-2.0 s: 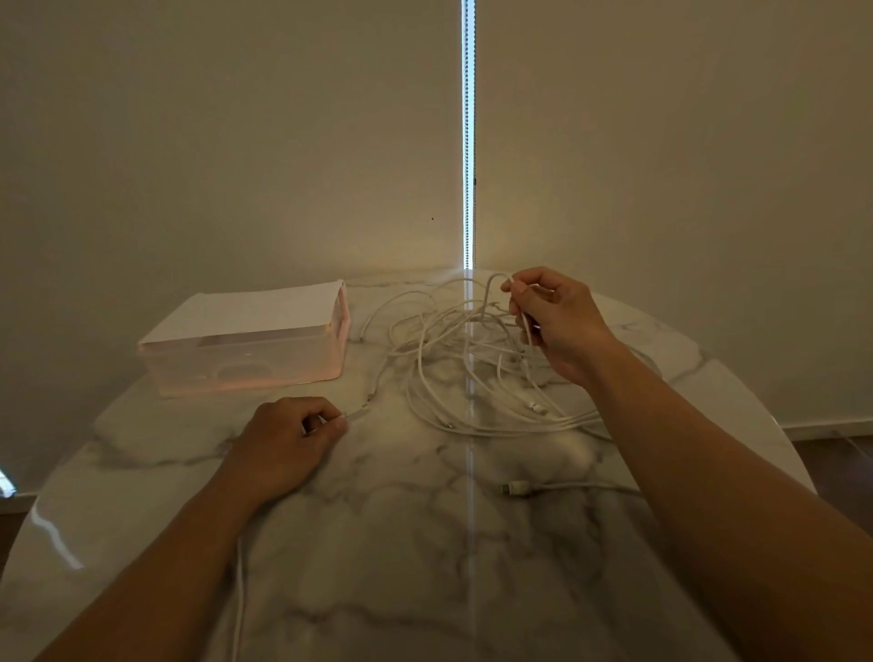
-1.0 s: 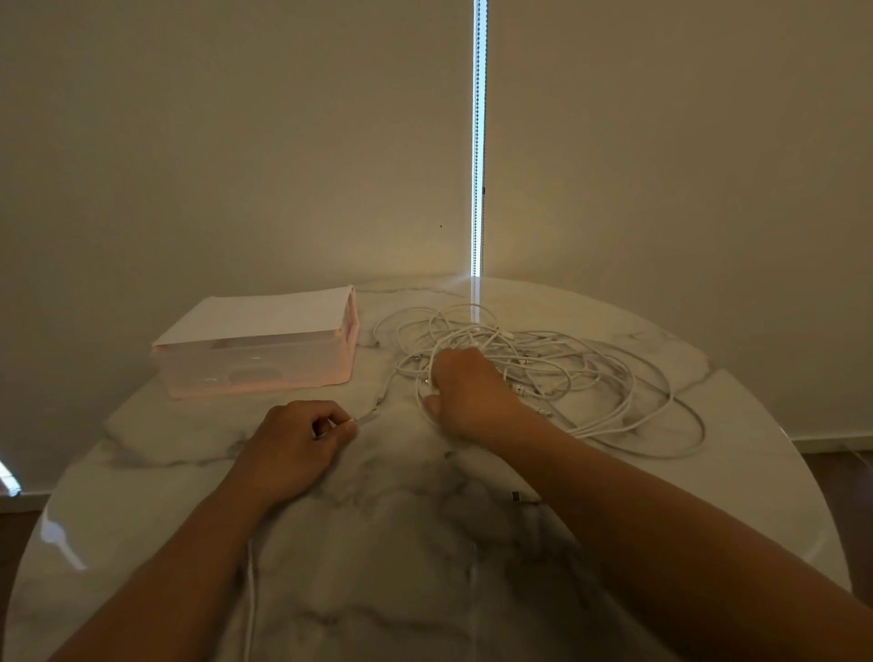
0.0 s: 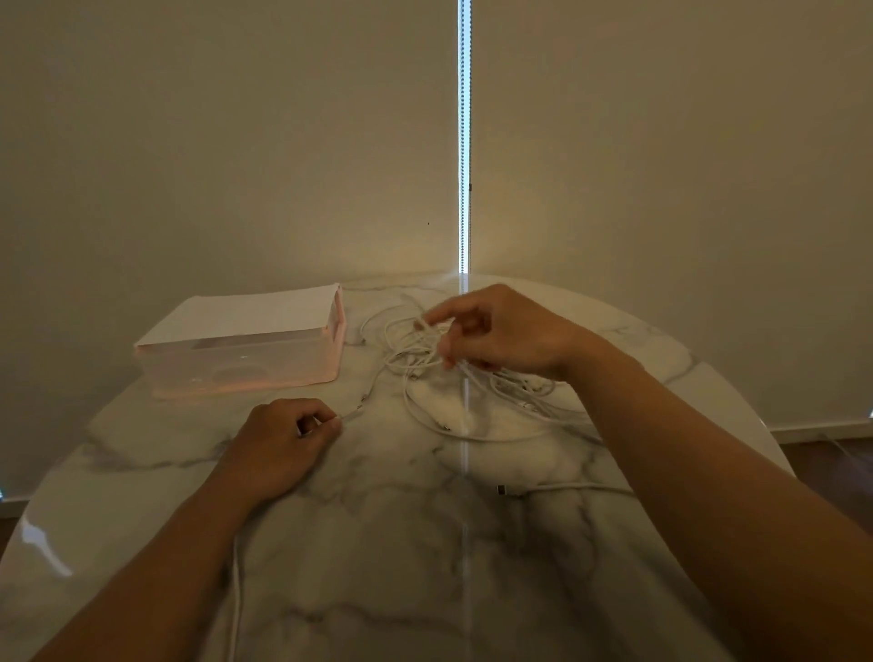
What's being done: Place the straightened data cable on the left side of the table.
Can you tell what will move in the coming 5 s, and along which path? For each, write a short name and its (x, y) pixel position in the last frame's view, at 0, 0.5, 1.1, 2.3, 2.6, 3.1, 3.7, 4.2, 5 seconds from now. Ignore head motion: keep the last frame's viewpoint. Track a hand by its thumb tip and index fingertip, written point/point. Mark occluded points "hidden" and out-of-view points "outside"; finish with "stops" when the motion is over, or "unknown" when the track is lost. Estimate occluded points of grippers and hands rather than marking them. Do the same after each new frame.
long white USB cable: (236, 601) (231, 602) (232, 587) (232, 583) (233, 583) (234, 587) (234, 590) (234, 587) (236, 594)
long white data cable: (457, 355) (455, 434) (586, 458) (548, 448) (541, 435) (578, 447) (574, 464) (570, 465) (567, 468)
right hand: (442, 346)/(421, 326) (475, 437)/(455, 432) (634, 367)/(651, 351) (622, 270)/(610, 260) (634, 238)/(621, 220) (611, 270)/(591, 278) (598, 273)/(583, 270) (625, 238)/(599, 236) (649, 220)/(627, 214)

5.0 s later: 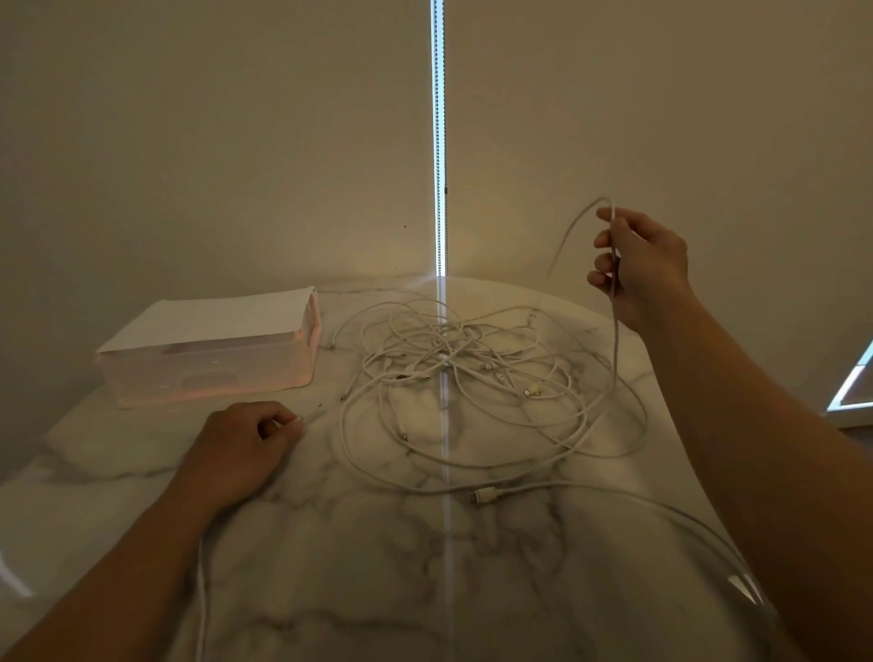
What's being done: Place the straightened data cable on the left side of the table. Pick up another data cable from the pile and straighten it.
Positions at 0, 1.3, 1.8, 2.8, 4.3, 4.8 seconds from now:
long white USB cable: (203, 607) (197, 615) (199, 607) (212, 623) (244, 639) outside
long white data cable: (539, 467) (525, 462) (556, 463) (503, 424) (538, 478) (470, 495)
left hand: (300, 419)/(302, 429) (299, 421)/(301, 431) (300, 422)/(302, 433) (255, 379)/(267, 388) (270, 381)/(295, 379) (230, 376)/(252, 374)
right hand: (614, 225)/(594, 219) (604, 403)/(577, 393) (562, 328)/(569, 347) (435, 309)/(420, 301) (307, 456)/(304, 455) (328, 465)/(341, 468)

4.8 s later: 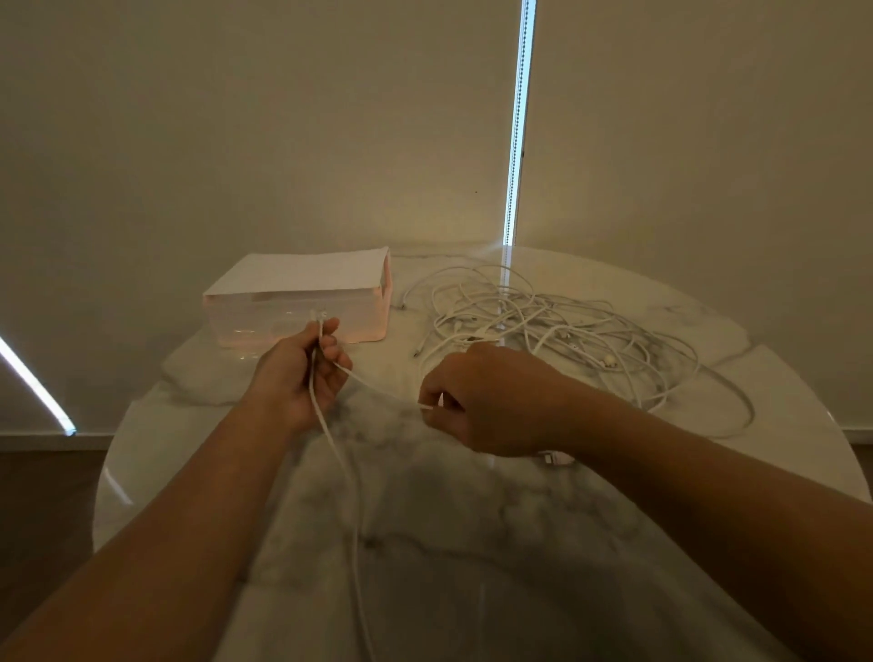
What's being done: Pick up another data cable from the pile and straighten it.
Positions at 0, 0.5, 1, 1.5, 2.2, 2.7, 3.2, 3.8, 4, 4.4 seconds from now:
long white USB cable: (359, 587) (418, 610) (428, 629) (450, 639) (430, 610) (447, 630) (446, 620) (445, 627) (450, 636) (450, 636)
long white data cable: (546, 453) (473, 447) (497, 492) (508, 580) (511, 629) (567, 497) (576, 462) (566, 488) (566, 483) (563, 479)
left hand: (320, 323)/(341, 322) (279, 346)/(286, 337) (309, 335)/(328, 348) (301, 323)/(320, 343) (306, 322)/(318, 348) (307, 322)/(318, 349) (305, 323)/(315, 352) stops
right hand: (416, 408)/(426, 413) (484, 450)/(467, 452) (483, 513)/(502, 527) (522, 613)/(515, 604) (505, 632)/(476, 614) (473, 437)/(482, 412) (470, 379)/(462, 382) (556, 282)/(525, 313) (588, 307)/(548, 342) (619, 423)/(645, 519)

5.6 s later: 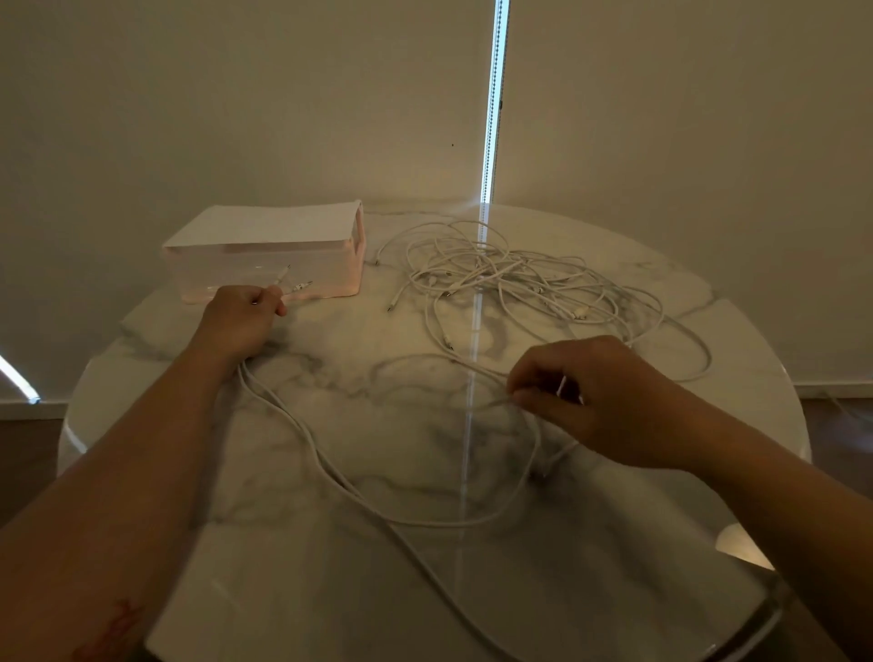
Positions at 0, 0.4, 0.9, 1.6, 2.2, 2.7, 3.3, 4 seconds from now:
long white USB cable: (436, 584) (430, 572) (429, 568) (422, 561) stops
long white data cable: (536, 440) (548, 405) (548, 408) (547, 422) (536, 433) (535, 436) (546, 423) (534, 412)
right hand: (517, 394)/(511, 401) (592, 281)/(574, 282) (575, 308)/(559, 292) (649, 168)/(625, 194) (638, 237)/(627, 257) (636, 269)/(639, 288) (588, 281)/(590, 273) (593, 265)/(598, 223)

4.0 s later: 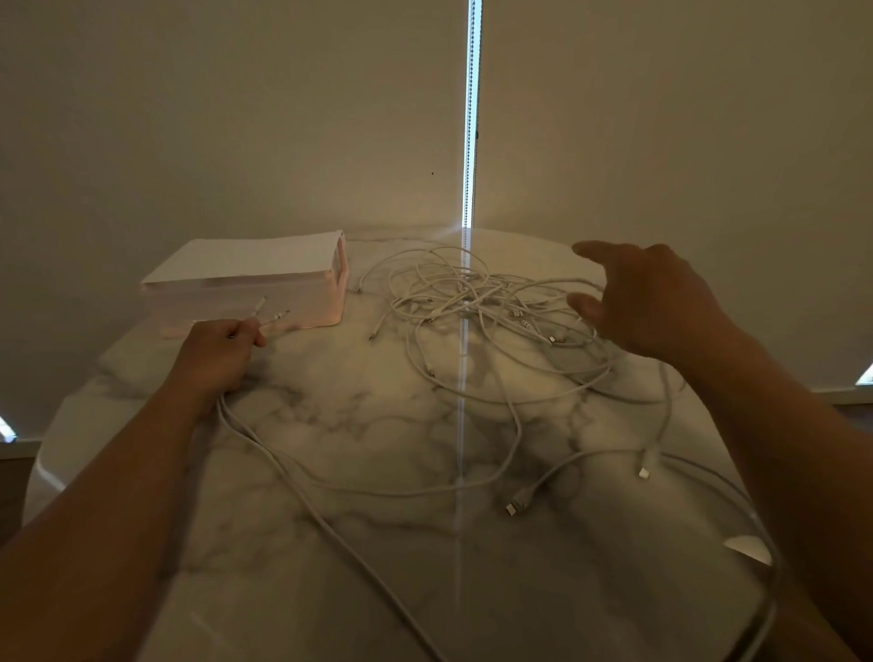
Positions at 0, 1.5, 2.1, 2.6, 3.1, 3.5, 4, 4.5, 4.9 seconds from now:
long white USB cable: (394, 603) (433, 624) (405, 624) stops
long white data cable: (518, 437) (469, 583) (444, 474) (437, 363) (396, 294) (381, 293) (394, 209) (415, 421) (414, 496)
left hand: (255, 314)/(266, 343) (229, 316)/(237, 344) (290, 304)/(281, 299) (425, 354)/(428, 365) (263, 256)/(279, 275) (221, 248)/(241, 265) (258, 248)/(267, 278) (236, 371)/(272, 375) (293, 446)/(331, 427)
right hand: (566, 292)/(568, 250) (459, 588)/(478, 585) (443, 476)/(455, 488) (445, 359)/(445, 374) (499, 323)/(513, 355) (531, 347)/(539, 372) (563, 393)/(568, 423) (568, 465)/(562, 460) (546, 419)/(564, 425)

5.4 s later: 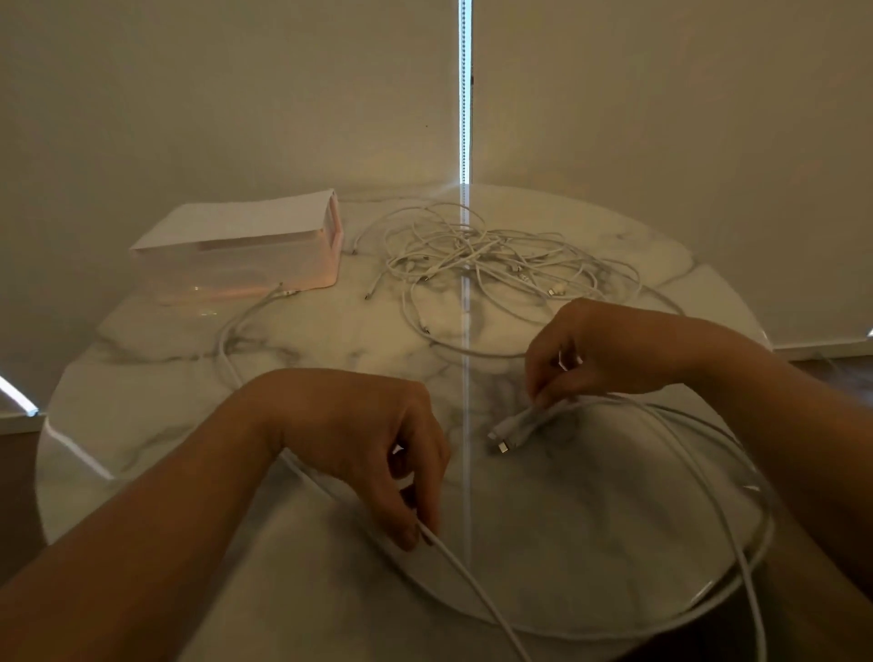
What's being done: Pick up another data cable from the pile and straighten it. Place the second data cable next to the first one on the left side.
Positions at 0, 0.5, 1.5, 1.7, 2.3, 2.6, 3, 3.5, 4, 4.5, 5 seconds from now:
long white USB cable: (471, 617) (471, 617) (438, 589) (504, 618) (488, 635) (435, 621) (354, 573) (316, 504) stops
long white data cable: (477, 590) (380, 608) (373, 597) (421, 640) (374, 637) (343, 618) (303, 562) (269, 502) stops
short white cable: hidden hidden hidden hidden hidden hidden hidden hidden (392, 205) (313, 175) (322, 361)
left hand: (418, 536)/(439, 526) (334, 283)/(339, 279) (251, 308)/(237, 313) (276, 322)/(257, 321) (273, 323)/(268, 312) (269, 322)/(269, 317) (224, 330)/(221, 322) (427, 278)/(434, 257) (378, 214)/(381, 221) (326, 238)/(329, 236) (316, 330)/(333, 329)
right hand: (534, 408)/(532, 404) (502, 397)/(496, 387) (495, 395)/(491, 392) (528, 434)/(512, 406) (440, 402)/(430, 363) (471, 417)/(471, 409) (409, 378)/(408, 373) (470, 328)/(470, 330) (509, 279)/(502, 291) (511, 282)/(504, 275) (476, 306)/(469, 305)

